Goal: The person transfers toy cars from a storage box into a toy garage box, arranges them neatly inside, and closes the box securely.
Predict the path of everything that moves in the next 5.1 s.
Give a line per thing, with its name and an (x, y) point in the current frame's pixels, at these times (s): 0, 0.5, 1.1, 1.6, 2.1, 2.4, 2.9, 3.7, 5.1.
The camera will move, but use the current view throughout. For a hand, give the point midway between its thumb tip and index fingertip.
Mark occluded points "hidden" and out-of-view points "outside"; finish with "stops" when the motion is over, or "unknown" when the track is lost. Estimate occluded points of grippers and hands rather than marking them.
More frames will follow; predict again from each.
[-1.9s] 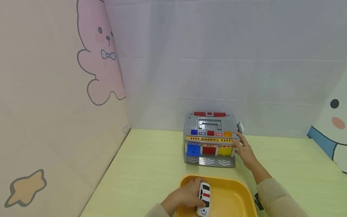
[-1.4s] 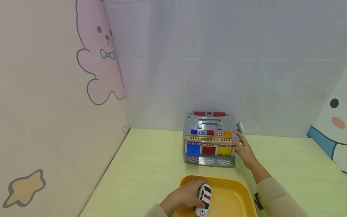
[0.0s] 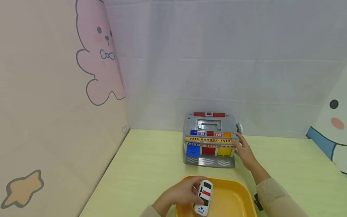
white toy police car: (203, 198) (202, 192) (199, 185) (196, 179) (194, 174) (193, 172) (191, 169) (192, 165) (193, 163)
left hand: (205, 192) (201, 186) (197, 178) (194, 172) (191, 168) (191, 166) (188, 163) (189, 160) (189, 156)

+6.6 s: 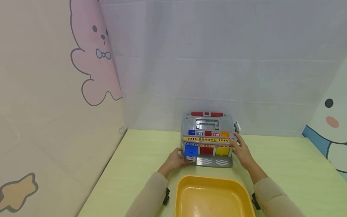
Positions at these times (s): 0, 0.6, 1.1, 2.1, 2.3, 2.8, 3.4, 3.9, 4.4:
left hand: (185, 156) (184, 154) (183, 152) (179, 139) (182, 137) (186, 138) stops

